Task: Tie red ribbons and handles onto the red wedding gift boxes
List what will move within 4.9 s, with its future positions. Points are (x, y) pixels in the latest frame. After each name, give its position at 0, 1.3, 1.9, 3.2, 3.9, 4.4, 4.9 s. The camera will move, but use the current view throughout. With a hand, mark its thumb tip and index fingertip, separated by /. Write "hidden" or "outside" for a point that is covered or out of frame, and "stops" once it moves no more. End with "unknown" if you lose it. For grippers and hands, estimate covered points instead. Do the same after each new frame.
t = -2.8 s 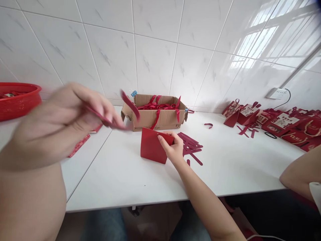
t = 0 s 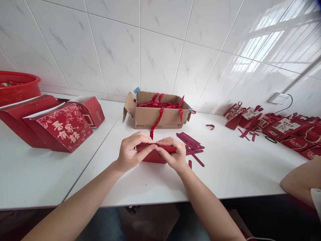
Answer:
dark red handle strap: hidden (159, 148) (160, 154) (166, 139) (172, 143) (172, 143) (169, 153)
left hand: (156, 145)/(155, 146) (154, 138)/(148, 141) (155, 142)/(151, 143) (159, 153)/(156, 153) (162, 154)/(159, 153) (162, 154)/(160, 153) (162, 153)/(161, 149)
right hand: (157, 148)/(159, 147) (169, 157)/(171, 156) (161, 165)/(161, 167) (169, 130)/(165, 125) (168, 144)/(165, 141) (166, 144)/(163, 143) (169, 152)/(164, 150)

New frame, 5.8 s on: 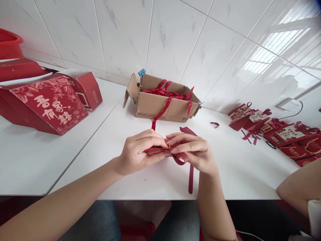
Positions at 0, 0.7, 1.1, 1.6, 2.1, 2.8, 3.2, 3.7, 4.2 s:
plain red gift box: (161, 150) (163, 148) (162, 148) (162, 148) (162, 141) (216, 139) (218, 134) (224, 129) (224, 129)
dark red handle strap: (181, 158) (181, 148) (178, 142) (176, 144) (177, 132) (235, 128) (236, 123) hidden hidden
left hand: (171, 154)/(170, 150) (169, 150)/(169, 146) (168, 147)/(168, 145) (165, 143)/(166, 143) (163, 138)/(154, 121) (154, 143)/(162, 131) (154, 144)/(162, 132) (157, 148)/(161, 134) (157, 150)/(163, 140)
right hand: (181, 157)/(172, 154) (173, 155)/(177, 137) (167, 151)/(167, 145) (167, 147)/(165, 143) (172, 136)/(170, 134) (227, 130)/(231, 128) (230, 121)/(231, 121) (210, 91)/(213, 85) (166, 96)/(168, 97)

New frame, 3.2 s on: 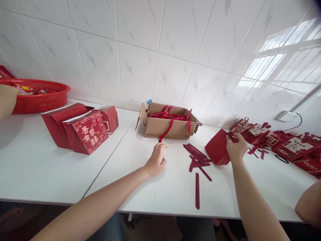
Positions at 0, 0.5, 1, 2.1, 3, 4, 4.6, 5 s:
red floral gift box with gold characters: (88, 133) (88, 133) (88, 133) (88, 133) (88, 133) (104, 132) (170, 153) (170, 153)
dark red handle strap: hidden hidden hidden hidden (182, 159) (186, 146) (184, 151) (185, 152)
left hand: (163, 160)/(168, 149) (165, 163)/(168, 151) (165, 166)/(170, 155) (166, 164)/(170, 156) (138, 150)/(136, 143) (104, 125)/(89, 112) (168, 143)/(163, 130) (168, 143)/(161, 132)
right hand: (227, 136)/(229, 136) (204, 113)/(206, 108) (170, 118)/(172, 118) (171, 110)/(172, 111) (186, 145)/(185, 148) (186, 146)/(185, 147) (183, 151)/(183, 149) (186, 148)/(186, 137)

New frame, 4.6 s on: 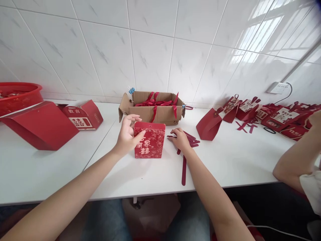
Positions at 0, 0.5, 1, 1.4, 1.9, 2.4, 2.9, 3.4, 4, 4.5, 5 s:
red floral gift box with gold characters: (149, 141) (151, 141) (152, 145) (148, 142) (142, 139) (145, 140) (147, 141) (155, 147) (154, 161) stops
dark red handle strap: (172, 137) (171, 137) (171, 138) (171, 138) (171, 138) (175, 136) (169, 139) (174, 138) (167, 152) stops
left hand: (146, 131)/(139, 119) (145, 131)/(138, 121) (147, 134)/(149, 132) (143, 130)/(142, 130) (140, 128)/(138, 127) (141, 129)/(139, 128) (144, 131)/(142, 129) (150, 140)/(150, 139) (149, 142)/(158, 145) (161, 143)/(164, 144) (160, 144)/(160, 148)
right hand: (170, 137)/(170, 135) (166, 134)/(167, 123) (162, 135)/(163, 134) (172, 128)/(170, 126) (170, 138)/(166, 137) (175, 130)/(173, 130) (171, 132)/(170, 127) (172, 135)/(173, 137) (166, 144)/(163, 145) (165, 145)/(163, 147) (164, 146)/(162, 148)

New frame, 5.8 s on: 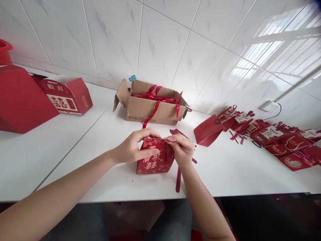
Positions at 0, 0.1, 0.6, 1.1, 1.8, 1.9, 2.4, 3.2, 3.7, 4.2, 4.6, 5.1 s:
red floral gift box with gold characters: (155, 157) (155, 157) (155, 154) (155, 152) (154, 154) (153, 157) (150, 161) (157, 158) (159, 159) (159, 158) (163, 139) (158, 142)
dark red handle strap: (168, 151) (168, 150) (164, 145) (159, 142) (145, 137) (144, 137) (150, 144) (158, 139) (160, 140) (159, 144) (155, 149) (148, 149)
left hand: (158, 148)/(160, 141) (159, 146)/(160, 143) (158, 144)/(159, 142) (164, 150)/(153, 134) (141, 134)/(137, 130) (141, 130)/(138, 121) (151, 140)/(155, 137) (166, 141)/(162, 140) (167, 142)/(164, 142) (165, 145)/(165, 146) (155, 150)/(162, 148) (153, 149)/(157, 151)
right hand: (169, 140)/(167, 142) (168, 140)/(167, 142) (163, 143)/(163, 142) (162, 139)/(167, 141) (162, 144)/(167, 145) (160, 149)/(165, 149) (160, 154)/(163, 152) (164, 148)/(168, 148) (166, 149)/(170, 149) (166, 148)/(170, 148) (163, 147)/(166, 151) (155, 152)/(159, 145)

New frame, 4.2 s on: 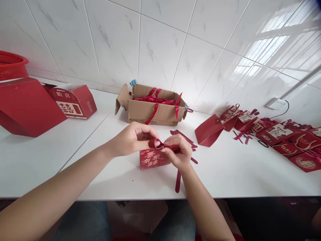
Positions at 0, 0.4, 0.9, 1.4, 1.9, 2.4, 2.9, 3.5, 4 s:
red floral gift box with gold characters: (155, 157) (160, 139) (155, 142) (155, 141) (156, 142) (155, 146) (156, 145) (153, 145) (220, 157)
dark red handle strap: (155, 143) (151, 149) (145, 148) (146, 148) (148, 145) (147, 148) (150, 147) (165, 145) (252, 149)
left hand: (160, 145)/(161, 146) (152, 149)/(158, 148) (151, 149)/(155, 151) (151, 148)/(156, 148) (151, 149)/(158, 148) (151, 149)/(156, 149) (152, 149)/(155, 149) (152, 148)/(152, 128) (153, 145)/(152, 128)
right hand: (162, 148)/(167, 148) (161, 147)/(162, 151) (153, 152)/(156, 145) (156, 150)/(157, 149) (156, 150)/(158, 151) (156, 149)/(158, 150) (156, 151)/(158, 150) (160, 145)/(160, 143) (239, 148)/(241, 152)

